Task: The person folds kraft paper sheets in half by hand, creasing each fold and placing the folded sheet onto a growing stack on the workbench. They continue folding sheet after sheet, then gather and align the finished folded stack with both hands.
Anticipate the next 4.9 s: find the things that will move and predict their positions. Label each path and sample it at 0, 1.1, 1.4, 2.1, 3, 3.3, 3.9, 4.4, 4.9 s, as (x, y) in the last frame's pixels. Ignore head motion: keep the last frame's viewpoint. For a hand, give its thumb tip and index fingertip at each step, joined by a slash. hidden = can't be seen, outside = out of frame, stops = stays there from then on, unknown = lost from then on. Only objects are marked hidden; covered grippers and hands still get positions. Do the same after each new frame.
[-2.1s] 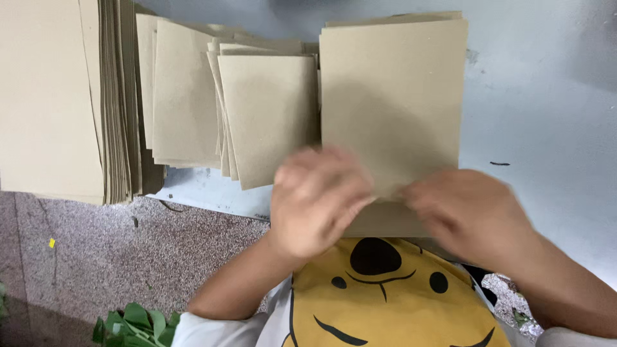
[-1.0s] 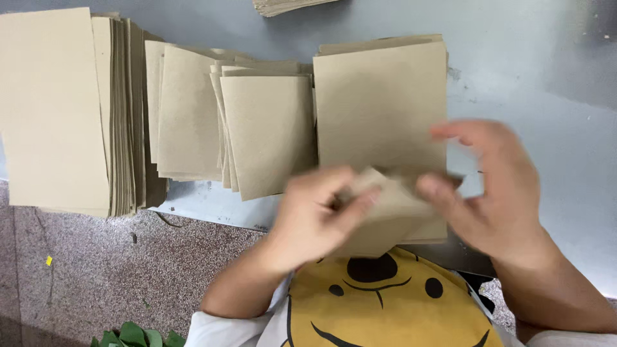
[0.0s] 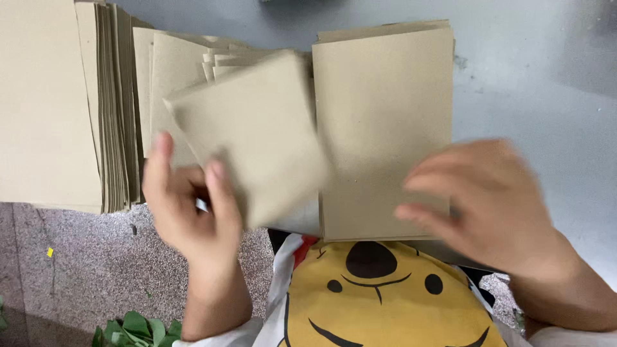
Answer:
kraft paper sheet: (253, 137) (263, 114) (263, 114) (263, 114) (263, 114) (263, 114) (263, 114) hidden hidden
kraft paper sheet: (384, 135) (384, 135) (384, 135) (379, 136) (409, 182) (407, 172) (401, 211) (257, 129) (257, 129)
left hand: (213, 168)/(162, 144) (346, 223)/(339, 210) (334, 249)/(340, 216) (333, 241)/(343, 218) (377, 203)/(377, 167) (366, 184)/(365, 156) (338, 236)/(342, 229) (238, 159)/(209, 139) (339, 245)/(338, 232)
right hand: (393, 211)/(409, 184) (380, 230)/(377, 211) (382, 234)/(379, 210) (380, 231)/(377, 209) (450, 181)/(508, 118) (442, 166)/(441, 153) (455, 142)/(468, 152) (384, 248)/(378, 214) (385, 243)/(377, 212)

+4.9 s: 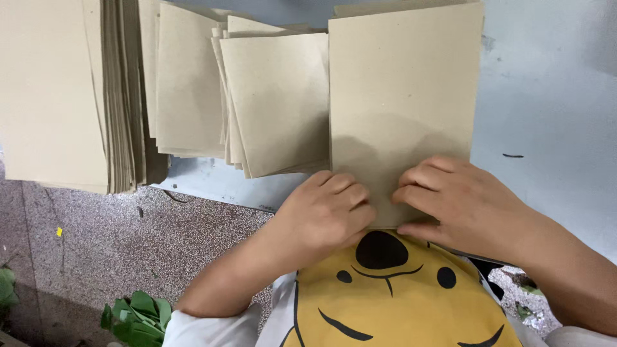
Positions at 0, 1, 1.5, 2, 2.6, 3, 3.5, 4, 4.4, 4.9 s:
kraft paper sheet: (403, 120) (403, 120) (401, 161) (430, 146) (447, 182) (261, 82) (281, 112) stops
left hand: (358, 234)/(359, 219) (353, 227)/(353, 221) (387, 208)/(324, 80) (395, 162)/(391, 128) (379, 219)/(348, 227) (230, 152)/(240, 175) (347, 225)/(351, 205) (356, 239)/(351, 212) (362, 233)/(352, 204) (349, 227)/(355, 203)
right hand: (407, 232)/(399, 199) (404, 225)/(401, 205) (467, 197)/(461, 170) (451, 146)/(453, 129) (472, 107)/(484, 119) (423, 195)/(440, 170) (400, 229)/(396, 200) (398, 229)/(394, 200) (401, 225)/(394, 202) (402, 223)/(394, 201)

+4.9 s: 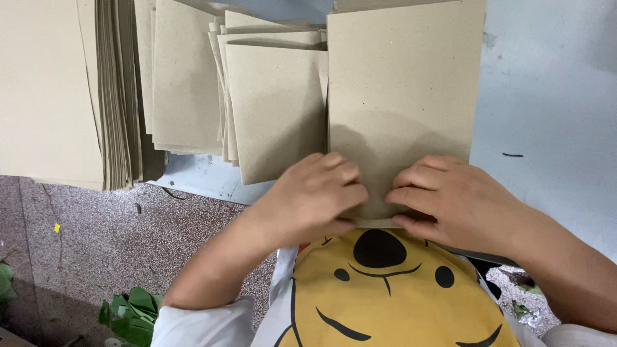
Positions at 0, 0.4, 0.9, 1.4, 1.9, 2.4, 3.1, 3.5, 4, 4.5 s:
kraft paper sheet: (402, 116) (404, 115) (406, 113) (398, 161) (432, 146) (434, 222) (292, 110) (278, 107) stops
kraft paper sheet: hidden hidden hidden (413, 108) (413, 108) (413, 108) (413, 108) (413, 108) (421, 111) (392, 172)
left hand: (347, 229)/(354, 204) (355, 219)/(349, 215) (351, 224)/(354, 214) (402, 196)/(394, 154) (386, 152)/(375, 123) (414, 217)/(400, 216) (259, 133)/(210, 93) (362, 227)/(370, 203) (355, 229)/(366, 214) (365, 207)/(367, 169)
right hand: (402, 225)/(393, 202) (402, 231)/(395, 200) (404, 225)/(394, 201) (453, 199)/(448, 185) (464, 146)/(480, 135) (414, 205)/(440, 191) (428, 189)/(455, 145) (403, 235)/(403, 201) (397, 238)/(391, 215) (470, 204)/(466, 189)

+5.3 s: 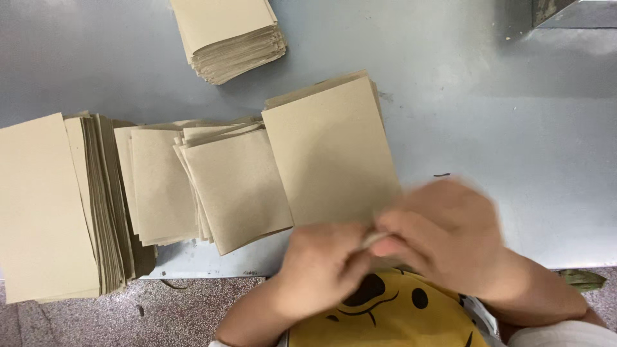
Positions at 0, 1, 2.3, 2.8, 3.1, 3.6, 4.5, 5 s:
kraft paper sheet: (376, 238) (250, 174) stops
kraft paper sheet: (333, 164) (341, 174) (360, 168) (360, 161) (361, 164) (361, 165) (361, 168) (361, 156)
stack of flat kraft paper: (334, 172) (342, 174) (361, 168) stops
left hand: (365, 248)/(371, 233) (322, 240)/(287, 197) (347, 265)/(355, 245) (357, 246)/(344, 236) (347, 265)/(357, 251) (343, 271)/(350, 252) (339, 276)/(339, 263) (368, 241)/(352, 218)
right hand: (372, 243)/(384, 208) (410, 124)/(405, 96) (405, 259)/(397, 232) (401, 257)/(391, 229) (401, 262)/(391, 227) (407, 267)/(390, 229) (414, 268)/(392, 230) (409, 235)/(394, 219)

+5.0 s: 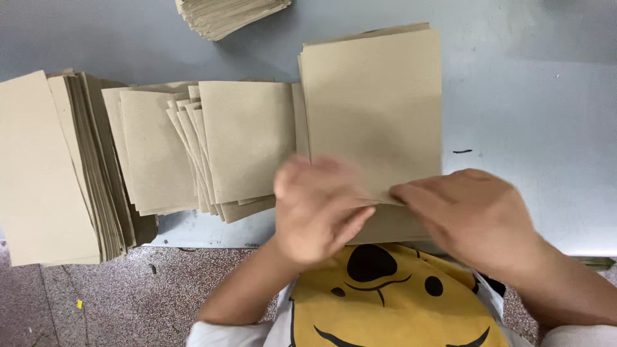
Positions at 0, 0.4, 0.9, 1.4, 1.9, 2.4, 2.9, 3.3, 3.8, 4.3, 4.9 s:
kraft paper sheet: (373, 120) (403, 184) (376, 191) (376, 178) (245, 143) stops
left hand: (375, 216)/(358, 191) (374, 212)/(367, 173) (357, 205)/(346, 201) (289, 227)/(298, 217) (256, 178)/(211, 160) (343, 238)/(344, 226) (350, 236)/(342, 232) (362, 205)/(353, 196) (353, 228)/(344, 214) (351, 226)/(344, 219) (352, 232)/(342, 203)
right hand: (420, 211)/(406, 193) (438, 184)/(473, 128) (425, 194)/(443, 144) (450, 145)/(470, 130) (393, 244)/(385, 206) (391, 241)/(387, 207) (391, 238)/(387, 202) (393, 226)/(388, 196) (405, 233)/(404, 214) (411, 248)/(398, 207) (397, 237)/(400, 198)

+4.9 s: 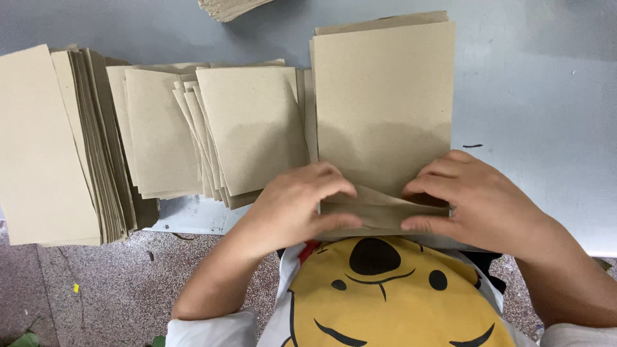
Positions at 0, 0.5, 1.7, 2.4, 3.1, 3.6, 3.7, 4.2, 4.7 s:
kraft paper sheet: (384, 118) (385, 117) (434, 120) (395, 182) (397, 170) (386, 245) (386, 262) (259, 114) (253, 125)
left hand: (358, 223)/(348, 194) (352, 234)/(345, 199) (335, 188)/(348, 174) (360, 217)/(357, 150) (370, 197)/(350, 157) (370, 212)/(352, 215) (386, 232)/(373, 228) (222, 189)/(231, 214) (303, 196)/(274, 187)
right hand: (403, 231)/(408, 191) (408, 223)/(411, 193) (400, 190)/(395, 172) (446, 212)/(460, 169) (434, 169)/(439, 154) (420, 191)/(430, 162) (391, 225)/(405, 202) (437, 156)/(466, 133) (378, 236)/(379, 206)

